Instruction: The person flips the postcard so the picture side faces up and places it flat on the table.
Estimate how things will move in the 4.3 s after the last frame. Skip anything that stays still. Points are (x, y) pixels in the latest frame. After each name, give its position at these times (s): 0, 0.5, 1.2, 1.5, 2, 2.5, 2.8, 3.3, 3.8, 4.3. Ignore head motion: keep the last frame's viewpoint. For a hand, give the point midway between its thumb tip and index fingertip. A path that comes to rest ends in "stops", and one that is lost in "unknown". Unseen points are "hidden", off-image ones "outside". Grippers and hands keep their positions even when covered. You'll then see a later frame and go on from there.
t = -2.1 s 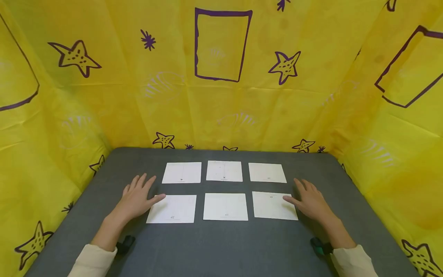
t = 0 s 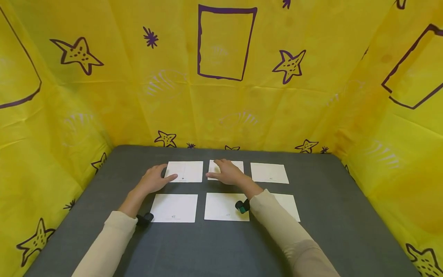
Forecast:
blue postcard with large white characters: (184, 172) (184, 172) (184, 172) (185, 172) (185, 173) (185, 169) (186, 165) (183, 162) (184, 164) (184, 167)
left hand: (167, 171) (169, 172) (169, 173) (165, 175) (161, 176) (163, 171) (163, 167) stops
right hand: (208, 168) (195, 172) (191, 173) (194, 173) (200, 171) (202, 168) (201, 166) (200, 163) (200, 163) (200, 167)

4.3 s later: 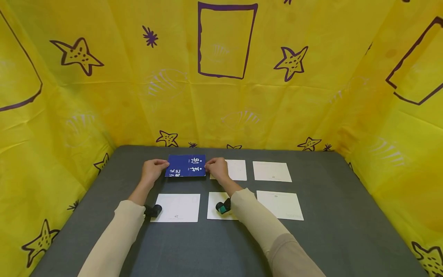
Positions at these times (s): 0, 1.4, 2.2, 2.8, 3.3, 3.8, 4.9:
left hand: (163, 163) (166, 166) (188, 165) (206, 167) (209, 169) (212, 170) (207, 169)
right hand: (202, 167) (204, 169) (224, 163) (241, 165) (241, 169) (241, 169) (245, 169)

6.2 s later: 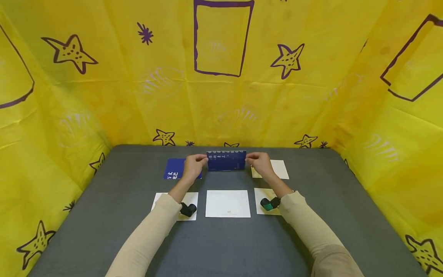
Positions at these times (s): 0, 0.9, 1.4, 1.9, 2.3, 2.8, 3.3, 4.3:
blue postcard with small white text: (226, 160) (227, 163) (227, 164) (228, 167) (228, 168) stops
left hand: (205, 158) (205, 159) (206, 161) (208, 166) (208, 169) (209, 169) (224, 167) (249, 174)
right hand: (244, 160) (243, 159) (243, 162) (243, 166) (243, 168) (244, 169) (255, 166) (280, 170)

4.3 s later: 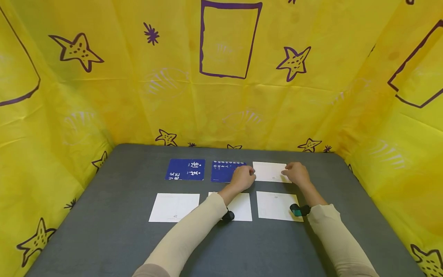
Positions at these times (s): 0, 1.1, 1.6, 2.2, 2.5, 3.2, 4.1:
right hand: (283, 172) (286, 175) (290, 177) (289, 177) (290, 174) (290, 173) (293, 170)

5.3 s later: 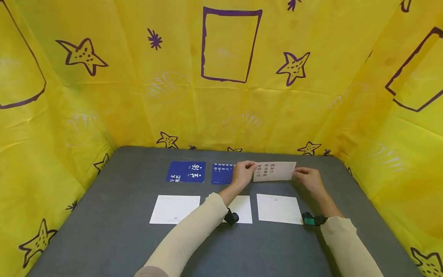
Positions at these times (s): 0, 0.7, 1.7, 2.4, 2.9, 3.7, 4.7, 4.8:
left hand: (256, 165) (252, 170) (252, 169) (253, 175) (254, 179) (253, 184) (232, 178) (229, 179)
right hand: (293, 172) (292, 171) (291, 172) (289, 174) (289, 177) (290, 180) (270, 173) (266, 174)

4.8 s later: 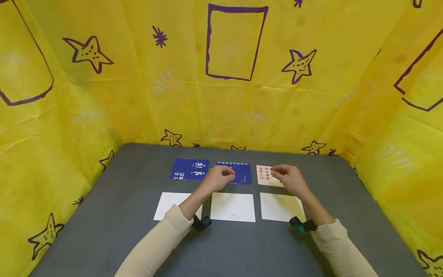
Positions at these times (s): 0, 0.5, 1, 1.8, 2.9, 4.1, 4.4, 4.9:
pale postcard with reddish print: (179, 206) (179, 206) (179, 206) (179, 206) (180, 206) (181, 199) (181, 197) (183, 195)
left hand: (233, 177) (214, 186) (194, 191) (161, 202) (158, 206) (156, 204) (155, 200) (156, 195)
right hand: (270, 173) (246, 182) (225, 192) (198, 208) (196, 210) (202, 201) (201, 198) (202, 196)

